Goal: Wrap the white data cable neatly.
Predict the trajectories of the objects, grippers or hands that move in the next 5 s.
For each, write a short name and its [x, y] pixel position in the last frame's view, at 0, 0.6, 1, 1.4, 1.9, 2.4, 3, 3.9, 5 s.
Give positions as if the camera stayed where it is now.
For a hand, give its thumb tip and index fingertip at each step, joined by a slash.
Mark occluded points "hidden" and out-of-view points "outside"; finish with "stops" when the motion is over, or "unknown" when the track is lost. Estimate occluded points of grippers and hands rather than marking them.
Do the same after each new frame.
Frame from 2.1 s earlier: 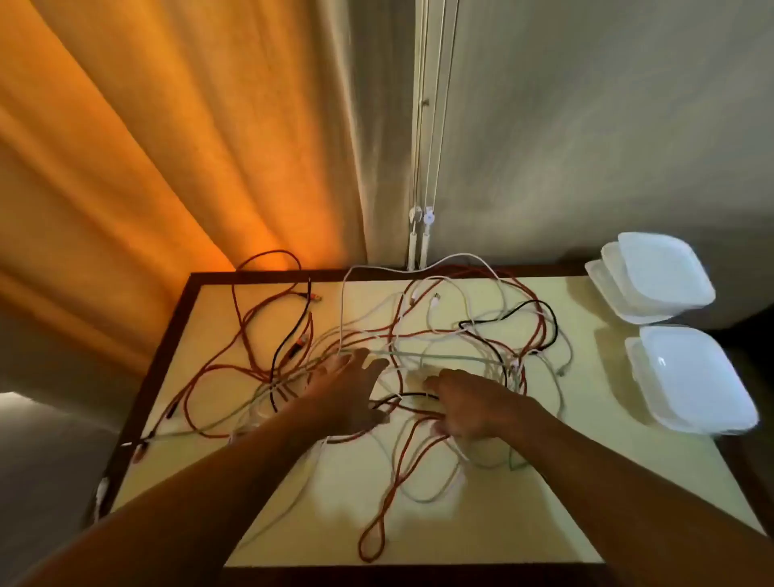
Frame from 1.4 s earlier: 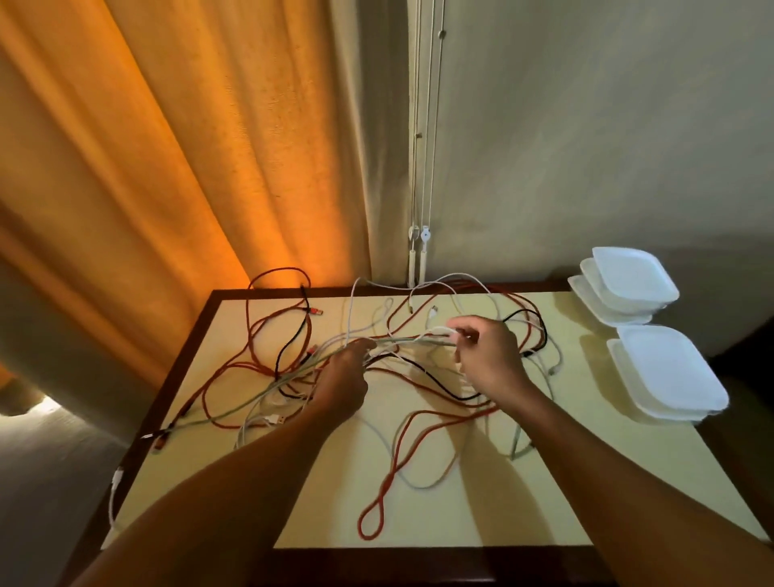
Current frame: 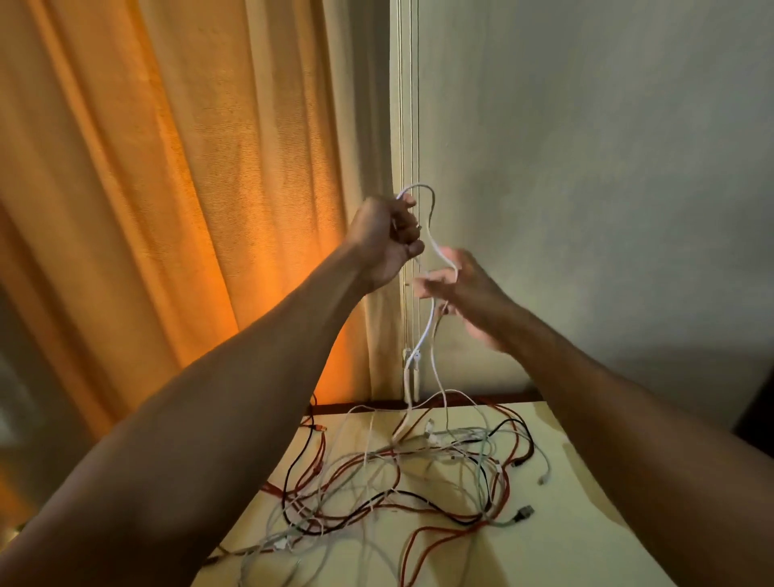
white data cable: [428, 194] [456, 205] [474, 310] [418, 211] [403, 275] [393, 342] [395, 283] [463, 299] [412, 334]
left hand: [404, 230]/[409, 213] [477, 377]/[479, 364] [402, 317]/[406, 332] [369, 165]/[369, 185] [351, 294]/[356, 295] [373, 308]/[379, 298] [329, 250]/[348, 256] [423, 371]/[435, 379] [402, 323]/[418, 331]
right hand: [411, 286]/[439, 252] [456, 153]/[443, 152] [497, 217]/[516, 193] [501, 243]/[484, 241] [461, 310]/[464, 320] [390, 346]/[398, 341] [469, 386]/[482, 369] [482, 281]/[472, 300] [429, 324]/[426, 327]

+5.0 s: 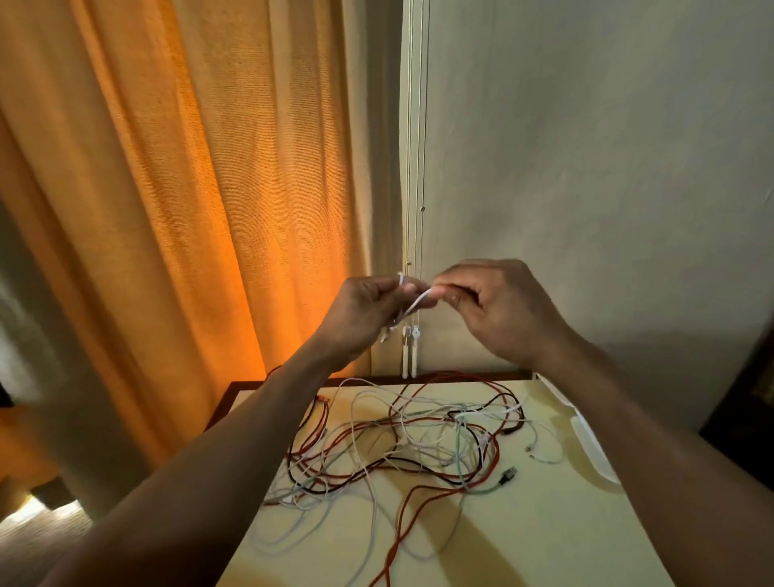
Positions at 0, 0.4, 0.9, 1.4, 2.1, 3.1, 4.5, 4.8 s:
white data cable: [417, 300] [435, 305] [400, 305] [427, 339] [413, 320] [427, 378] [446, 370] [426, 328]
left hand: [408, 290]/[423, 298] [432, 324]/[446, 335] [390, 288]/[413, 275] [428, 339]/[433, 361] [390, 293]/[446, 296] [413, 340]/[452, 402] [427, 317]/[476, 375] [394, 284]/[474, 318]
right hand: [434, 287]/[430, 291] [446, 280]/[442, 274] [411, 363]/[399, 375] [436, 342]/[432, 344] [426, 344]/[425, 370] [435, 298]/[432, 296] [448, 318]/[440, 310] [454, 326]/[444, 336]

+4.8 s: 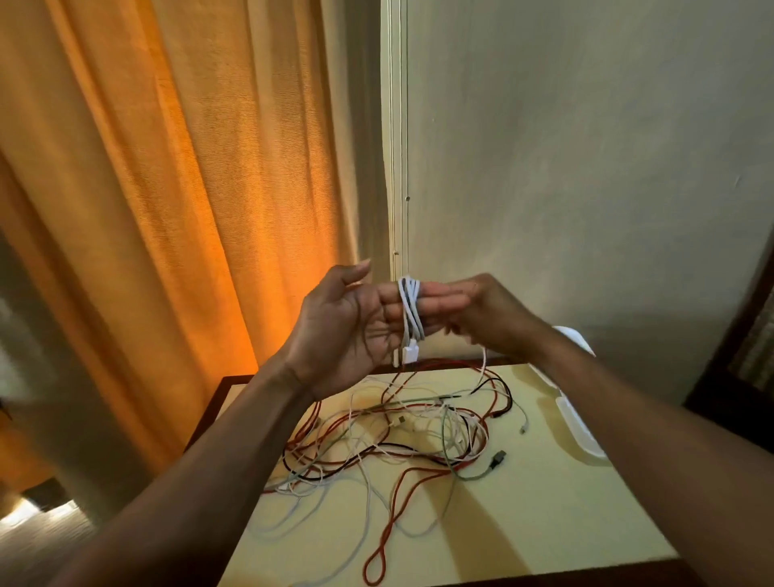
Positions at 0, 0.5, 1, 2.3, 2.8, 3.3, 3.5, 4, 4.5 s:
white data cable: [410, 310] [384, 291] [414, 325] [398, 337] [420, 349] [376, 294] [382, 297] [415, 345] [403, 355]
left hand: [377, 267]/[455, 297] [354, 271]/[403, 272] [386, 286]/[438, 320] [379, 299]/[422, 332] [396, 302]/[453, 358] [345, 276]/[401, 271] [354, 282]/[403, 279] [400, 302]/[447, 350] [396, 305]/[428, 380]
right hand: [438, 308]/[428, 318] [396, 359]/[402, 380] [430, 299]/[423, 299] [427, 344]/[431, 349] [426, 290]/[420, 287] [397, 356]/[396, 375] [408, 363]/[420, 385] [432, 314]/[426, 311] [422, 336]/[410, 330]

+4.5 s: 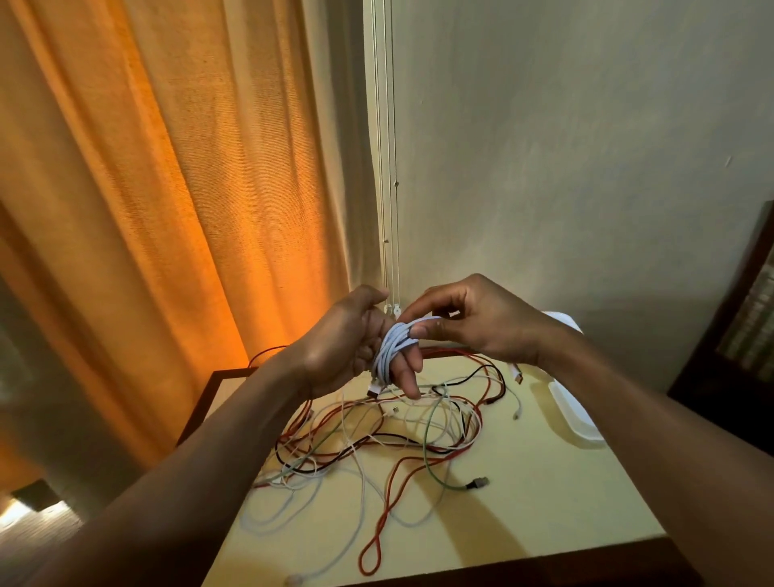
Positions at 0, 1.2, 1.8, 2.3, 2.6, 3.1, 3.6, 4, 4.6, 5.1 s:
white data cable: [392, 346] [402, 329] [414, 332] [422, 333] [415, 328] [412, 323] [388, 327] [400, 333] [402, 326] [406, 324]
left hand: [384, 294]/[418, 371] [399, 329]/[411, 317] [397, 317]/[411, 336] [404, 322]/[424, 331] [396, 317]/[416, 324] [399, 320]/[414, 312] [373, 317]/[388, 330] [383, 322]/[396, 338] [389, 319]/[401, 323] [389, 317]/[404, 314]
right hand: [411, 326]/[399, 320] [447, 307]/[440, 309] [458, 292]/[460, 294] [448, 298]/[436, 298] [439, 312]/[446, 304] [407, 318]/[410, 304] [482, 307]/[468, 309] [537, 281]/[526, 274] [445, 347]/[450, 339] [428, 349]/[431, 339]

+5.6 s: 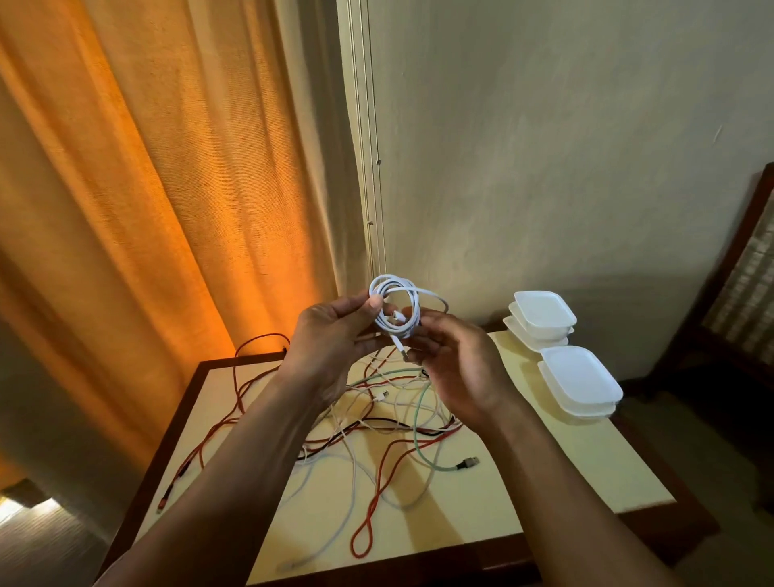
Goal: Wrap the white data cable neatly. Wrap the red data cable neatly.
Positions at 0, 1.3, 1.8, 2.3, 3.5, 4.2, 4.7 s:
white data cable: [395, 304] [403, 293] [400, 289] [370, 296] [339, 418] [185, 469] [183, 452]
tangled pile of cables: [382, 414] [382, 414] [382, 414] [382, 414] [382, 414] [342, 417] [355, 409]
left hand: [378, 302]/[391, 303] [386, 296]/[397, 287] [384, 302]/[392, 293] [354, 298]/[368, 305] [326, 409]/[334, 414] [168, 475]/[171, 473] [169, 453]/[174, 458]
right hand: [416, 320]/[396, 311] [427, 306]/[405, 302] [388, 321]/[397, 291] [464, 297]/[454, 290] [356, 413]/[360, 416] [222, 527]/[233, 455] [272, 508]/[261, 472]

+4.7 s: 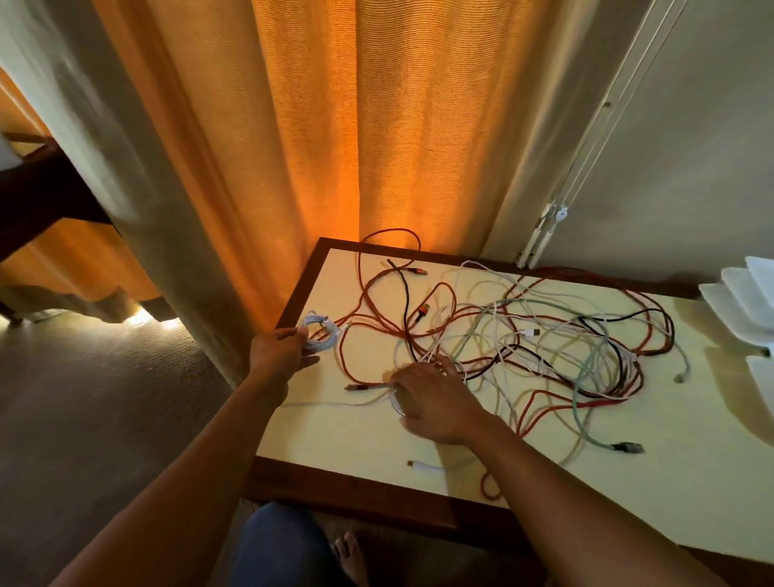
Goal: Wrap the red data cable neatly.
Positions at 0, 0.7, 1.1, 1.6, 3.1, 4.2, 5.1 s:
white data cable: [318, 332] [344, 359] [316, 361] [317, 363] hidden hidden hidden
red data cable: [366, 317] [387, 325] [384, 319] [403, 333] [533, 137] [615, 58] outside
tangled pile of cables: [520, 349] [535, 350] [532, 349] [549, 352] [570, 334] [610, 341] [610, 341]
left hand: [306, 329]/[307, 334] [336, 363]/[343, 369] [306, 363]/[311, 376] [327, 385]/[320, 376] [507, 108]/[510, 140] [537, 156]/[524, 173] [610, 207]/[594, 202]
right hand: [400, 417]/[390, 376] [423, 359]/[404, 331] [362, 386]/[357, 364] [415, 393]/[417, 361] [509, 314]/[534, 282] outside outside

